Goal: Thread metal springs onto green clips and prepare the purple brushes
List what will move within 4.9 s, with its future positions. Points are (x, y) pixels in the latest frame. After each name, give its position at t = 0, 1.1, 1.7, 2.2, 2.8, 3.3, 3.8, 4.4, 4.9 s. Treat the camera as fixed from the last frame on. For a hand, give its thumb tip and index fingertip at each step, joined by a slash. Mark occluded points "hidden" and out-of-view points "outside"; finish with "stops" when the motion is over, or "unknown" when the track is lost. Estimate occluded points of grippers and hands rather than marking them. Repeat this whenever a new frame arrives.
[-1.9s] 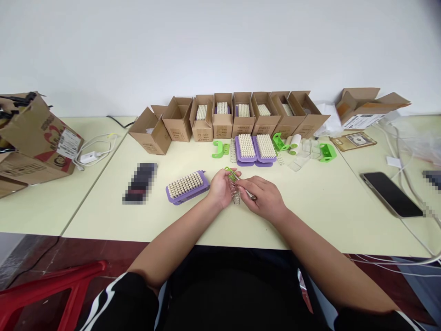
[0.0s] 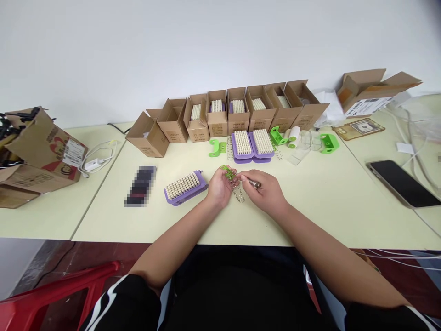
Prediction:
metal coil spring: (238, 190) (227, 194) (224, 187) (232, 190) (232, 189) (228, 192) (230, 190) (238, 185) (238, 194)
small screwdriver: (250, 181) (234, 193) (239, 190) (241, 187) (241, 188) (237, 191) (240, 187) (252, 175) (257, 163)
right hand: (244, 179)/(236, 179) (230, 192)/(223, 184) (233, 189)/(227, 184) (236, 186)/(229, 183) (235, 188)/(229, 185) (232, 191)/(226, 187) (233, 187)/(228, 185) (243, 174)/(236, 175) (250, 160)/(245, 166)

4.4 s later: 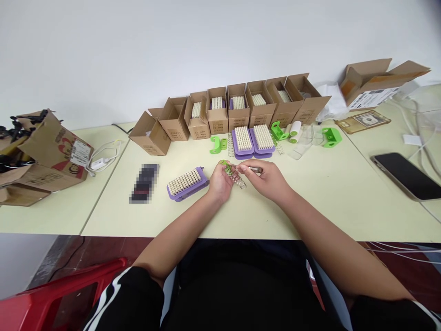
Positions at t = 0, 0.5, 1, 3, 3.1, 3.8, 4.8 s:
small green plastic clip: (227, 167) (230, 168) (231, 168) (236, 164) (236, 165) (242, 168) (234, 166)
metal coil spring: (238, 180) (238, 188) (238, 192) (241, 181) (247, 190) (236, 196) (235, 188)
small screwdriver: (251, 169) (256, 157) (259, 157) (258, 166) (258, 165) (258, 164) (253, 169)
right hand: (242, 168)/(235, 169) (248, 154)/(245, 160) (256, 151)/(250, 158) (245, 163)/(243, 171) (246, 162)/(245, 170) (247, 162)/(248, 168) (244, 172)/(241, 166)

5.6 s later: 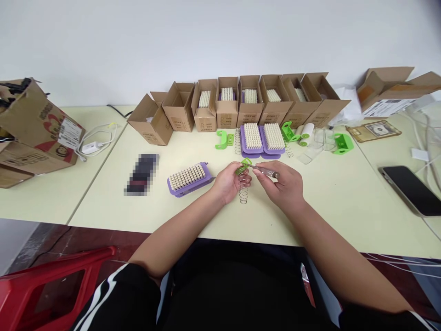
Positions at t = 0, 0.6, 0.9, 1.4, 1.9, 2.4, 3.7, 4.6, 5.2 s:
metal coil spring: (244, 188) (248, 191) (253, 196) (247, 193) (240, 188) (252, 188) (243, 186) (247, 186) (267, 174)
small screwdriver: (266, 171) (264, 172) (274, 160) (272, 168) (259, 180) (263, 166) (270, 164) (258, 176) (279, 147)
left hand: (245, 165)/(242, 167) (244, 165)/(239, 168) (247, 169)/(240, 170) (246, 169)/(245, 169) (243, 168)/(244, 168) (241, 169)/(235, 171) (244, 168)/(245, 168) (245, 166)/(238, 167) (254, 164)/(250, 168)
right hand: (256, 172)/(256, 167) (254, 173)/(256, 168) (266, 161)/(264, 164) (262, 170)/(260, 166) (252, 180)/(248, 174) (254, 168)/(251, 166) (261, 168)/(258, 165) (252, 175)/(249, 169) (273, 147)/(272, 149)

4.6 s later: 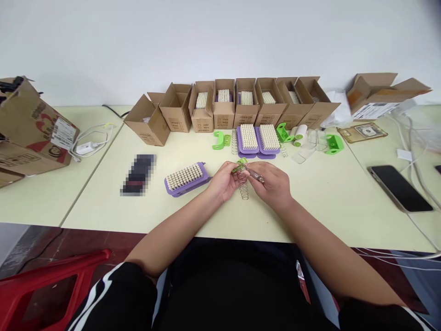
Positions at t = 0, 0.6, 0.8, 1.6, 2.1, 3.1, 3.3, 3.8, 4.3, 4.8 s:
small green plastic clip: (240, 165) (246, 162) (247, 164) (250, 161) (239, 156) (201, 132) (192, 118) (206, 130) (231, 129) (228, 137)
metal coil spring: (244, 186) (263, 174) (258, 177) (236, 191) (244, 188) (229, 158) (232, 145) (233, 140) stops
small screwdriver: (254, 175) (273, 147) (277, 146) (273, 151) (300, 143) (240, 152) (235, 130) (267, 133) (304, 136) (347, 127)
left hand: (242, 165)/(235, 167) (250, 164)/(246, 168) (252, 165)/(249, 168) (250, 158)/(252, 166) (238, 153)/(239, 160) (192, 136)/(205, 130) (186, 117)/(192, 111) (202, 129)/(207, 127) (230, 126)/(232, 131) (234, 125)/(229, 124)
right hand: (248, 174)/(245, 168) (268, 146)/(267, 149) (273, 145)/(271, 149) (272, 146)/(270, 152) (292, 141)/(287, 140) (235, 152)/(228, 146) (240, 142)/(230, 143) (249, 131)/(234, 125) (301, 136)/(293, 128) (343, 120)/(329, 118)

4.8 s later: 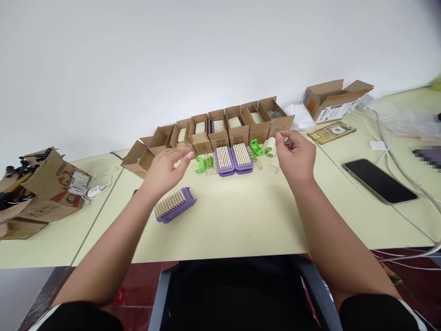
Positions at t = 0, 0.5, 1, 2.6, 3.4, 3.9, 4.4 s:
small screwdriver: (287, 143) (268, 154) (259, 157) (295, 152) (297, 156) (296, 163) (295, 171)
purple brush with white bristles: (174, 205) (176, 204) (196, 171) (233, 147) stops
left hand: (193, 159)/(195, 157) (179, 213)/(178, 189) (193, 178)/(205, 159) (184, 151)/(184, 145) (189, 153)/(182, 143) (191, 154)/(181, 141) (182, 146)/(181, 145)
right hand: (279, 138)/(275, 137) (266, 146)/(263, 144) (257, 152)/(257, 145) (296, 155)/(299, 156) (300, 164)/(296, 155) unknown

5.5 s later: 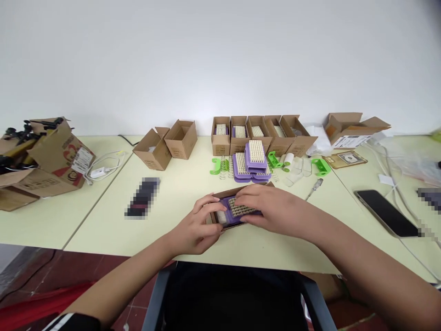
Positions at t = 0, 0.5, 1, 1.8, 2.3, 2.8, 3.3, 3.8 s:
small open cardboard box: (238, 206) (235, 205) (241, 211) (221, 210) (209, 165) (201, 137) (200, 138) (201, 133)
purple brush with clear tank and green trim: (236, 209) (229, 209) (235, 208) (356, 160) (282, 176) (264, 187) (261, 187) (259, 189)
left hand: (216, 231)/(221, 234) (218, 231)/(220, 225) (227, 235)/(221, 195) (212, 236)/(196, 205) unknown
right hand: (244, 215)/(236, 209) (238, 210)/(233, 206) (234, 217)/(224, 200) (365, 196)/(366, 141) (287, 176)/(296, 167) (263, 189)/(271, 173) (260, 190)/(266, 173) (260, 189)/(265, 173)

